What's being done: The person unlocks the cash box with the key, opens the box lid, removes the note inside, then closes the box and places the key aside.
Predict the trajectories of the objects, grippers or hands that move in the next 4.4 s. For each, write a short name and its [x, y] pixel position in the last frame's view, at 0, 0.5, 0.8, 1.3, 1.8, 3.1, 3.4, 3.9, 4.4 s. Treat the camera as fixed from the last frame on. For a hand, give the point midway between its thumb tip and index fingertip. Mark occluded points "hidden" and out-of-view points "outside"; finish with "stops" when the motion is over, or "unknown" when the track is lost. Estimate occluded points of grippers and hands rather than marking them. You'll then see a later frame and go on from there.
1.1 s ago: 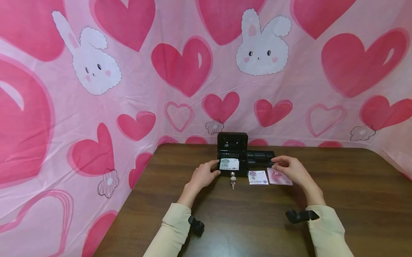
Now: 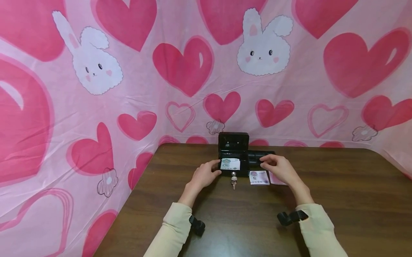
right hand: [262, 163] [257, 162] [253, 162] [246, 161] [241, 163] [236, 167] [235, 167] [236, 163] [239, 160]

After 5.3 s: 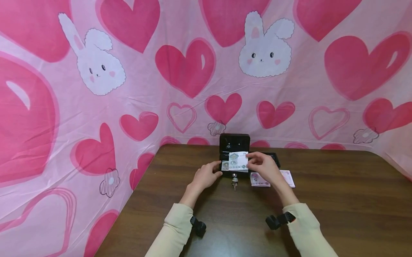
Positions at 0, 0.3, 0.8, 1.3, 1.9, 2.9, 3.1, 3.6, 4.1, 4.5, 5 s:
green 50 banknote: [238, 161] [240, 161] [240, 163] [244, 164] [247, 166] [255, 172] [257, 173] [258, 178] [261, 182] [262, 187] [264, 190]
right hand: [247, 162] [248, 161] [250, 161] [254, 162] [257, 163] [265, 168] [267, 169] [269, 174] [271, 178] [272, 181] [273, 185]

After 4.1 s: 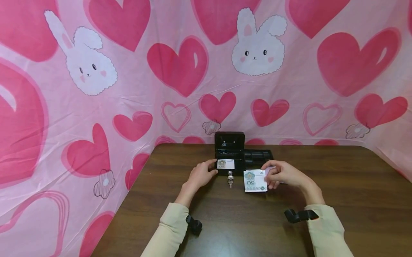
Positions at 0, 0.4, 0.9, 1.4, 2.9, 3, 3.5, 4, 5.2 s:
green 50 banknote: [255, 181] [257, 185] [259, 188] [260, 191] [255, 193] stops
right hand: [265, 176] [266, 180] [267, 184] [267, 187] [261, 173] [260, 172] [255, 168] [249, 165] [237, 162]

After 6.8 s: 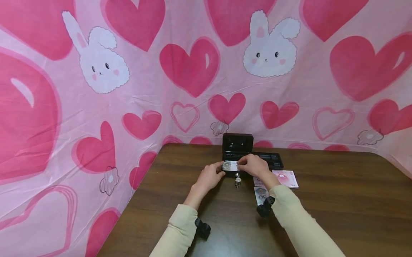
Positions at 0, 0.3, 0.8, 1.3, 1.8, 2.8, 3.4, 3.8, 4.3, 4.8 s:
brown 20 banknote: [231, 166] [231, 165] [231, 164] [233, 162] [234, 160] [242, 159] [248, 162] [252, 164] [259, 164] [264, 164]
right hand: [238, 166] [237, 166] [238, 165] [240, 163] [242, 162] [251, 159] [257, 160] [261, 160] [268, 161] [274, 159]

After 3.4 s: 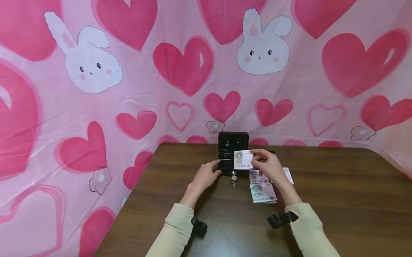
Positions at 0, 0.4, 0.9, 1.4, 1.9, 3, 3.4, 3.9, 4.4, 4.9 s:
brown 20 banknote: [243, 159] [247, 161] [254, 161] [259, 162] [263, 163] [274, 171] [279, 175] [285, 181] [287, 188] [287, 190]
right hand: [252, 158] [256, 157] [264, 158] [269, 156] [273, 157] [282, 163] [287, 167] [292, 172] [293, 179] [293, 183]

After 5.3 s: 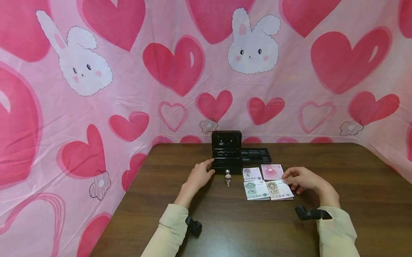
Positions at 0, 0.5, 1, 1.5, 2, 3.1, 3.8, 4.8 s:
right hand: [285, 182] [284, 172] [278, 168] [274, 163] [270, 162] [270, 161] [273, 157] [268, 157]

